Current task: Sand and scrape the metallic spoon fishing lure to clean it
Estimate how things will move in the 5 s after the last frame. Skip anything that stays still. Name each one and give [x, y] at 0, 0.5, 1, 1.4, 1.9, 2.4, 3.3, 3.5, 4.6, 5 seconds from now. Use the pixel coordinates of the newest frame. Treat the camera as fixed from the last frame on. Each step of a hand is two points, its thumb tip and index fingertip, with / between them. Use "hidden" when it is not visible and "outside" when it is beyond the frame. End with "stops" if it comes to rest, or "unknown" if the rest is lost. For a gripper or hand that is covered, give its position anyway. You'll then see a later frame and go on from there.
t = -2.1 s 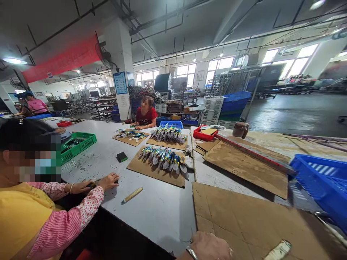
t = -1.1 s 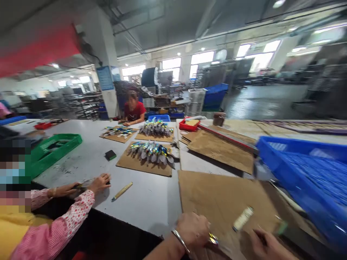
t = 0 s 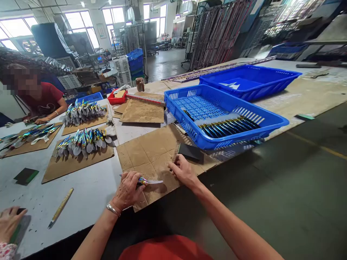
metallic spoon fishing lure: [144, 181] [149, 183] [149, 182] [152, 180] [155, 177] [158, 177] [155, 176] stops
flat tape-wrapped scraper knife: [175, 162] [176, 168] [164, 169] [173, 173] [170, 166] [169, 163] [166, 164] [169, 167] stops
left hand: [142, 185]/[142, 178] [146, 187]/[146, 179] [149, 186]/[146, 183] [150, 183]/[148, 181] [151, 176]/[150, 178] [153, 172]/[152, 178] [152, 174]/[150, 177] [151, 175]/[149, 177] stops
right hand: [169, 162]/[170, 160] [166, 172]/[167, 174] [156, 177]/[157, 181] [162, 180]/[161, 183] [159, 176]/[157, 179] [161, 174]/[158, 178] [159, 176]/[156, 179] stops

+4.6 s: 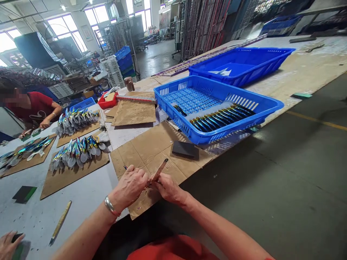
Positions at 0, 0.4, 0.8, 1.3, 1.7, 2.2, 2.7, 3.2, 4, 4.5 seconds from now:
metallic spoon fishing lure: [149, 183] [148, 184] [147, 185] [144, 185] [140, 187] [138, 192] [136, 193] [139, 191] [143, 190] [146, 195]
flat tape-wrapped scraper knife: [159, 171] [160, 172] [162, 175] [162, 170] [163, 164] stops
black and green sanding block: [185, 150] [185, 150] [185, 150] [185, 150] [185, 150] [185, 150] [181, 149] [183, 147] [151, 199] [159, 197]
left hand: [144, 180]/[143, 185] [143, 182]/[142, 185] [144, 184]/[141, 185] [142, 187]/[140, 186] [140, 191]/[139, 189] [132, 193]/[135, 191] [131, 195]/[135, 193] [135, 195]/[135, 195] [139, 189]/[138, 193] [140, 189]/[139, 193]
right hand: [152, 182]/[149, 184] [152, 183]/[149, 185] [153, 183]/[149, 183] [152, 177]/[151, 180] [146, 182]/[151, 183] [172, 160]/[173, 161] [182, 156]/[184, 150] [183, 154]/[181, 141] [154, 218]/[146, 197] [153, 214]/[149, 196]

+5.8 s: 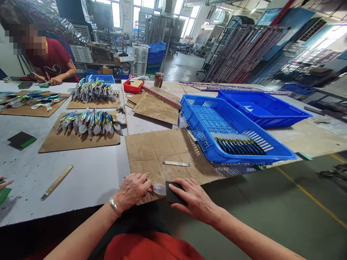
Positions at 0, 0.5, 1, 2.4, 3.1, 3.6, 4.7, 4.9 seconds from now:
metallic spoon fishing lure: [152, 188] [151, 191] [152, 190] [149, 186] [153, 178] [149, 173] [151, 177] [153, 178]
black and green sanding block: [176, 193] [170, 191] [185, 189] [190, 180] [190, 167] [187, 174] [182, 172] [174, 170]
left hand: [150, 187]/[147, 186] [148, 193]/[149, 188] [149, 191]/[147, 189] [145, 187]/[143, 188] [150, 181]/[148, 175] [147, 175]/[146, 171] [146, 181]/[146, 179] [148, 184]/[148, 182]
right hand: [173, 203]/[170, 187] [165, 205]/[159, 186] [181, 200]/[175, 184] [182, 186]/[181, 174] [182, 168]/[182, 157] [178, 177]/[178, 163] [177, 171]/[175, 161] [169, 172]/[168, 163]

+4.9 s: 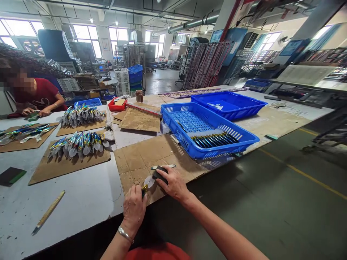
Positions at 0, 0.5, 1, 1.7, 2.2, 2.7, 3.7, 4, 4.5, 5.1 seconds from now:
metallic spoon fishing lure: [145, 188] [144, 188] [144, 190] [144, 189] [145, 188] [141, 181] [144, 183] stops
flat tape-wrapped scraper knife: [164, 167] [164, 167] [164, 167] [164, 167] [164, 167] [158, 169] [161, 180] [160, 185] [160, 185] [165, 169]
black and green sanding block: [160, 175] [158, 174] [155, 181] [154, 180] [166, 174] [181, 158] stops
left hand: [142, 194]/[141, 192] [142, 194]/[143, 191] [142, 194]/[143, 192] [142, 195]/[143, 193] [142, 194]/[142, 193] [139, 187]/[139, 185] [142, 185]/[139, 188] [142, 186]/[139, 189] [145, 190]/[141, 189] [145, 191]/[143, 188]
right hand: [158, 178]/[157, 170] [154, 182]/[153, 174] [153, 187]/[152, 178] [153, 186]/[151, 177] [164, 179]/[161, 170] [161, 169]/[161, 169] [152, 182]/[149, 182] [151, 185]/[148, 183] [152, 187]/[147, 186] [154, 172]/[152, 175]

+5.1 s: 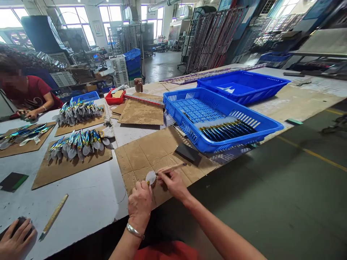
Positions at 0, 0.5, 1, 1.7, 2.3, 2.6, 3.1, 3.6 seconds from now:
flat tape-wrapped scraper knife: [171, 169] [173, 143] stops
black and green sanding block: [188, 153] [180, 148] [158, 172] [154, 178] [153, 190] [177, 170] [168, 184] [159, 182]
left hand: [150, 191]/[148, 187] [144, 185]/[143, 187] [143, 187]/[143, 187] [142, 188]/[143, 188] [140, 189]/[143, 190] [147, 190]/[145, 190] stops
right hand: [158, 171]/[157, 174] [177, 151]/[181, 143] [153, 177]/[153, 167] [152, 181]/[151, 172] [155, 193]/[150, 178] [171, 175]/[169, 162] [160, 190]/[158, 178] [158, 190]/[155, 178]

